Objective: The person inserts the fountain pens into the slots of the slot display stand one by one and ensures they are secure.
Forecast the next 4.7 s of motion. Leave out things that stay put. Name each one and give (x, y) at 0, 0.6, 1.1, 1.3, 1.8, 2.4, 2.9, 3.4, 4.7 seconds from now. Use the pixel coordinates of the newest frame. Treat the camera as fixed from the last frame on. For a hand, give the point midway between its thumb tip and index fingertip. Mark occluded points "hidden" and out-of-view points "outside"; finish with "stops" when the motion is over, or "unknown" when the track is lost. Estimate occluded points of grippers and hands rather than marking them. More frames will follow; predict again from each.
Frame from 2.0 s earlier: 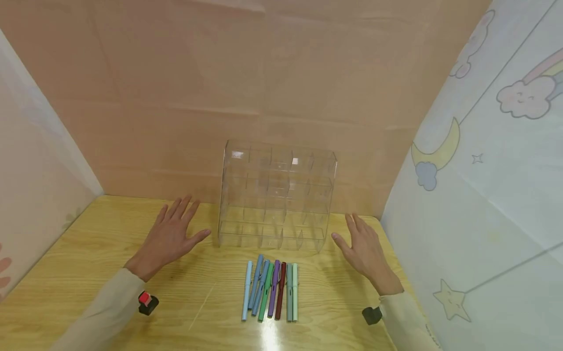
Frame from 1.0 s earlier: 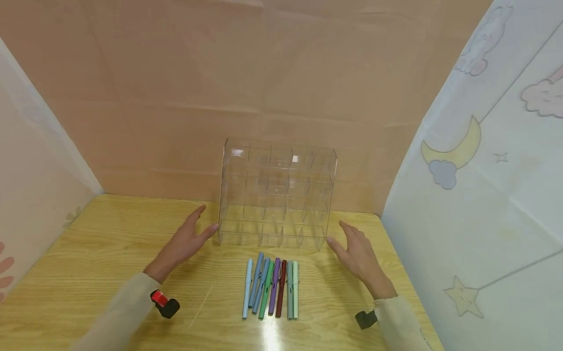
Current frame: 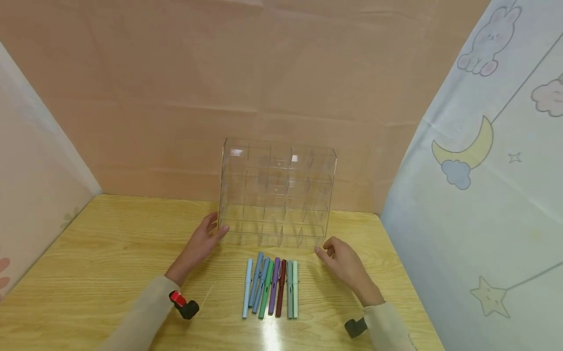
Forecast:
pale mint green fountain pen: (296, 289) (296, 289) (296, 289) (296, 289) (296, 288) (298, 287) (304, 286) (308, 287) (311, 280)
right hand: (325, 252) (311, 261) (301, 268) (299, 269) (298, 270) (301, 269) (304, 266) (308, 267) (313, 257)

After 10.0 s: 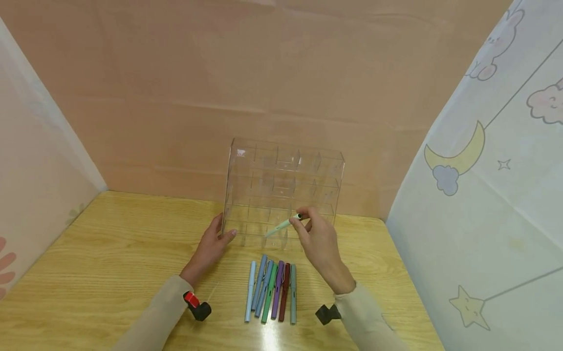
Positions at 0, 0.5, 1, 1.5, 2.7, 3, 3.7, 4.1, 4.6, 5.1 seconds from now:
pale mint green fountain pen: (282, 225) (273, 222) (258, 223) (250, 223) (244, 226) stops
right hand: (297, 218) (285, 217) (271, 218) (261, 217) (250, 226) (249, 227) (250, 228) (250, 229) (251, 226) (258, 228)

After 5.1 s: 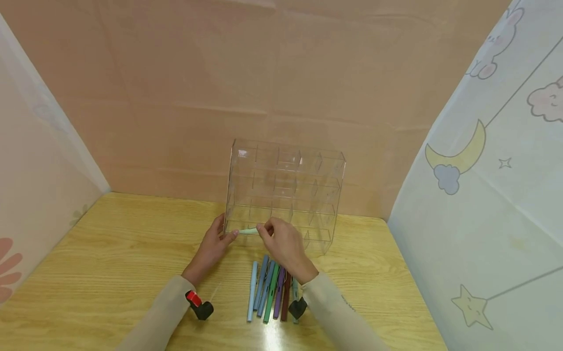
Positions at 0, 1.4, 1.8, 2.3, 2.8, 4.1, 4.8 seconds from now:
right hand: (263, 233) (269, 237) (281, 240) (296, 248) (303, 260) (300, 275) (303, 275)

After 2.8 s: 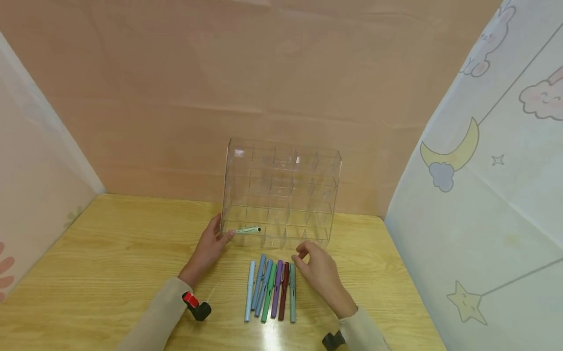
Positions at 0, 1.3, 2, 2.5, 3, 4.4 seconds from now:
gray-green fountain pen: (293, 292) (293, 292) (300, 293) (302, 292) (304, 285) (305, 265)
right hand: (299, 258) (296, 273) (299, 273) (302, 272) (306, 262) (315, 247)

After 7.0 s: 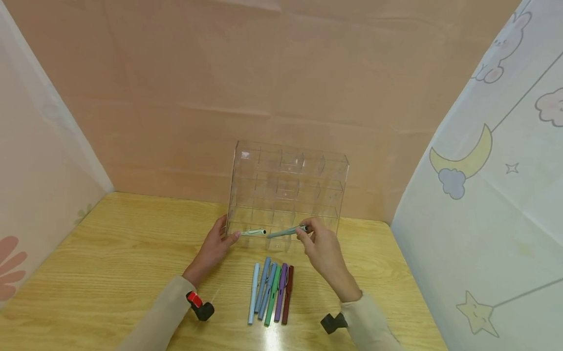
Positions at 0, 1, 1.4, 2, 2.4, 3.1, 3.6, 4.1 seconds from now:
gray-green fountain pen: (289, 231) (279, 235) (277, 234) (271, 235) stops
right hand: (301, 232) (291, 236) (289, 236) (285, 236) (284, 236) (285, 236) (291, 238) (298, 244)

